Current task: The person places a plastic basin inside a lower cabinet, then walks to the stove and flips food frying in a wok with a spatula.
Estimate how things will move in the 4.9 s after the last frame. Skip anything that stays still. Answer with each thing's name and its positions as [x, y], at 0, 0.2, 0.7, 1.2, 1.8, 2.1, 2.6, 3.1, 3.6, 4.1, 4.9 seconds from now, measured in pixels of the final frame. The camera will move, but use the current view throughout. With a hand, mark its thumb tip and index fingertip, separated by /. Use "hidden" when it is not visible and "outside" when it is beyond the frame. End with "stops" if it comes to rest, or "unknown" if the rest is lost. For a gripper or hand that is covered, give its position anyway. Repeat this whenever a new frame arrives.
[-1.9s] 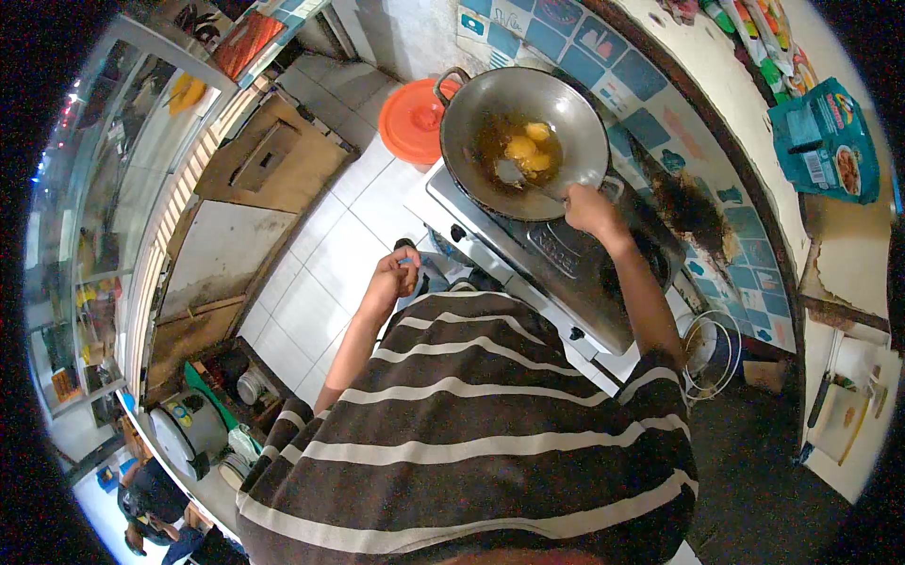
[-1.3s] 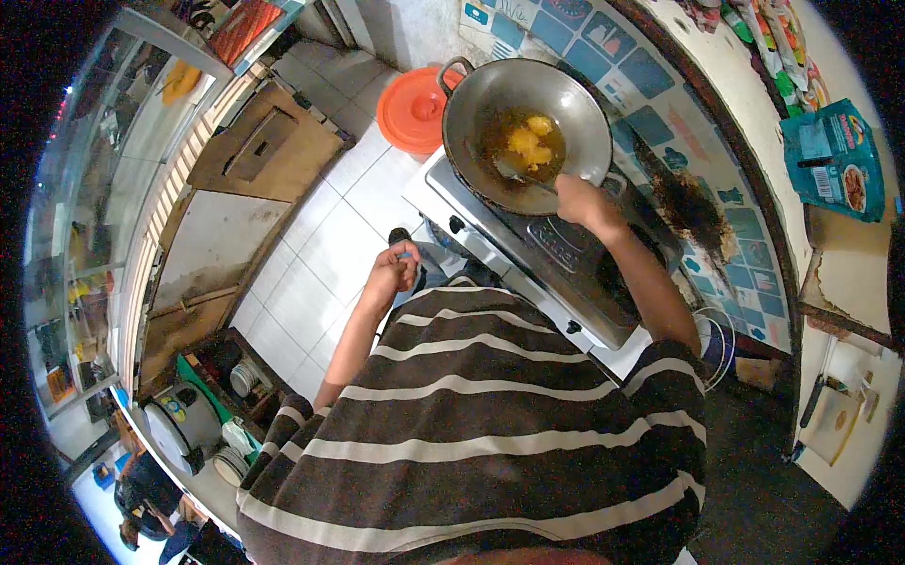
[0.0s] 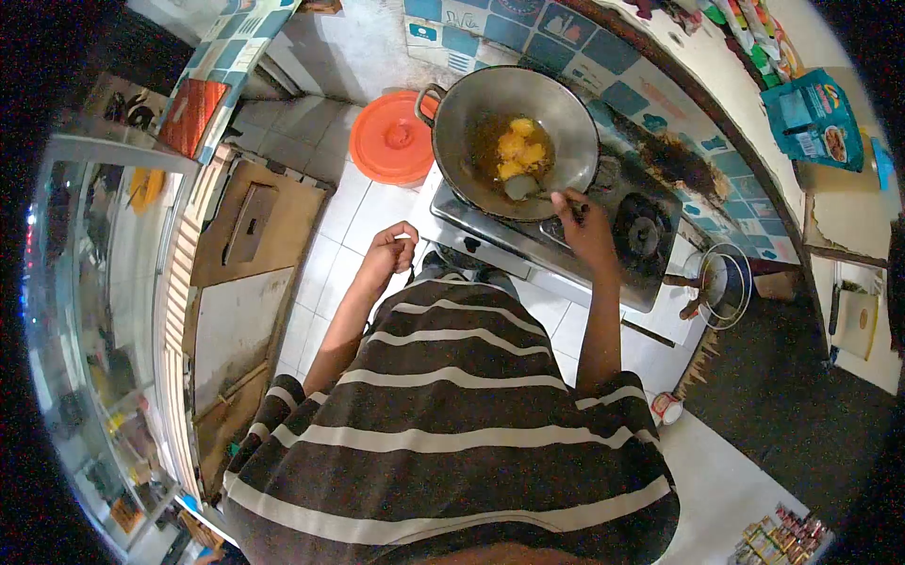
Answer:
metal spatula: [543, 195] [539, 174] [535, 156] [535, 158] [525, 155] [551, 153] [575, 158] [570, 164] [573, 161] [549, 134] [562, 147]
yellow fried food pieces: [519, 148] [506, 147] [501, 147] [504, 147] [506, 148] [504, 151] [512, 147] [518, 150] [521, 150] [517, 156] [517, 144]
left hand: [407, 251]/[416, 241] [396, 242]/[406, 233] [373, 240]/[383, 228] [387, 239]/[398, 227] [410, 247]/[420, 235] [401, 238]/[412, 226] [416, 252]/[423, 239] [454, 276]/[461, 261] [451, 268]/[459, 253] [436, 265]/[442, 251] [436, 265]/[442, 251]
right hand: [557, 198]/[560, 200] [555, 187]/[559, 187] [535, 167]/[542, 169] [545, 175]/[550, 175] [556, 175]/[552, 177] [569, 176]/[570, 174] [596, 157]/[595, 161] [603, 167]/[590, 172] [614, 166]/[601, 169] [581, 137]/[570, 145] [590, 150]/[580, 155]

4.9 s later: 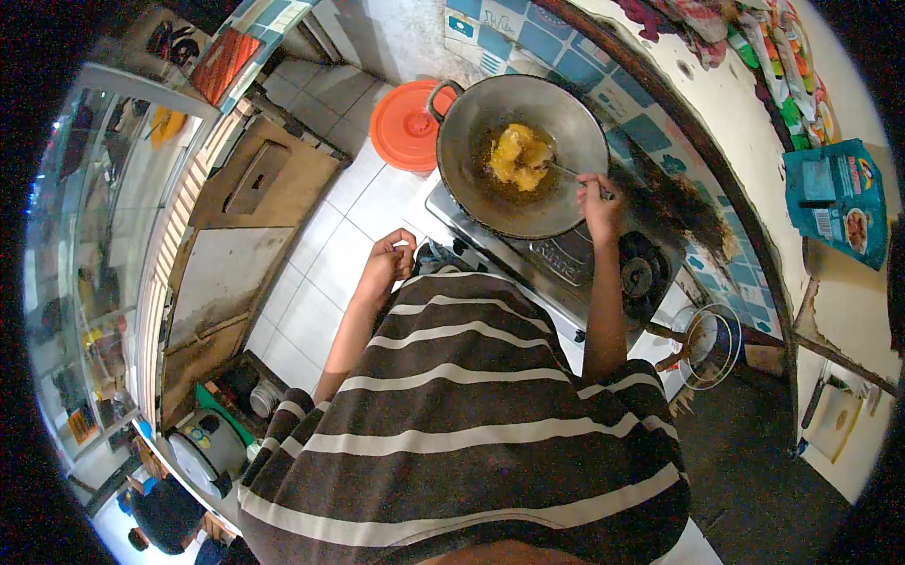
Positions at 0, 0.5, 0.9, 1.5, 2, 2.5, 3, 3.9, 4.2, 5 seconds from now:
metal spatula: [561, 169] [553, 173] [543, 164] [545, 178] [532, 186] [575, 145] [564, 157] [553, 171] [554, 168] [565, 191]
yellow fried food pieces: [518, 157] [516, 160] [513, 161] [515, 156] [515, 156] [513, 160] [513, 160] [507, 166] [510, 166] [514, 195]
left hand: [405, 260]/[413, 248] [405, 258]/[412, 245] [404, 255]/[411, 244] [402, 256]/[411, 243] [404, 256]/[411, 244] [404, 257]/[411, 244] [403, 258]/[410, 246] [403, 248]/[411, 237] [399, 255]/[407, 243] [422, 360]/[421, 355]
right hand: [590, 178]/[579, 181] [582, 183]/[572, 186] [576, 177]/[564, 183] [592, 185]/[576, 188] [578, 186]/[560, 190] [600, 166]/[596, 162] [600, 173]/[593, 171] [600, 175]/[587, 179] [614, 176]/[596, 179] [607, 211]/[592, 212]

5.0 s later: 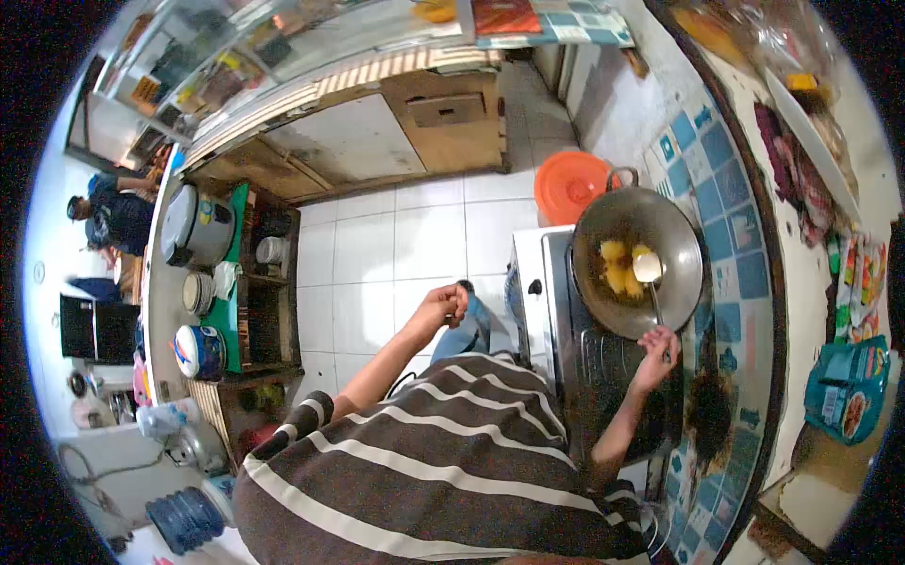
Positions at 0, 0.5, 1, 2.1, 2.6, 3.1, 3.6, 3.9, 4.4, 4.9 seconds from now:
metal spatula: [653, 297] [651, 292] [673, 315] [653, 327] [657, 333] [653, 338] [652, 322] [642, 322] [644, 332] [641, 322]
yellow fried food pieces: [621, 268] [627, 276] [637, 278] [636, 279] [643, 283] [639, 290] [637, 283] stops
left hand: [459, 310]/[464, 305] [462, 310]/[467, 309] [474, 321]/[482, 314] [482, 332]/[490, 329] [493, 329]/[497, 327] [494, 328]/[500, 328] [503, 317]/[499, 331] [483, 330]/[490, 329] [480, 332]/[485, 330] [482, 335]/[493, 329]
right hand: [670, 333]/[658, 328] [675, 331]/[659, 327] [673, 349]/[662, 344] [665, 345]/[655, 343] [676, 366]/[663, 366] [651, 383]/[644, 384] [662, 354]/[652, 349] [652, 346]/[647, 341] [661, 353]/[652, 349] [653, 337]/[646, 335]

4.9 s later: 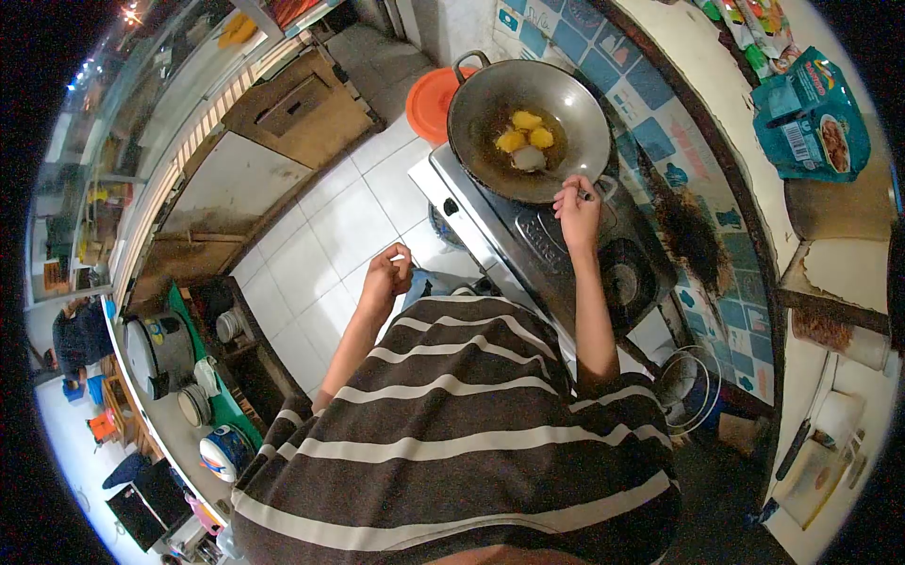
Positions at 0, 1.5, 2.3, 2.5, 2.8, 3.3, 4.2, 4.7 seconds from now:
metal spatula: [550, 174] [573, 160] [586, 142] [573, 142] [563, 150] [561, 145] [535, 116] [543, 136]
yellow fried food pieces: [525, 134] [525, 138] [525, 137] [523, 137] [526, 140] [521, 132] [497, 96] [504, 102]
left hand: [401, 272]/[407, 260] [399, 271]/[402, 263] [402, 265]/[406, 259] [402, 256]/[404, 260] [401, 264]/[404, 259] [397, 261]/[399, 256] [359, 142]/[367, 133] [365, 141]/[375, 132]
right hand: [571, 182]/[563, 183] [608, 170]/[600, 169] [593, 172]/[593, 169] [581, 166]/[580, 168] [567, 169]/[568, 167] [569, 155]/[566, 159] [541, 137]/[538, 142] [552, 166]/[548, 175]

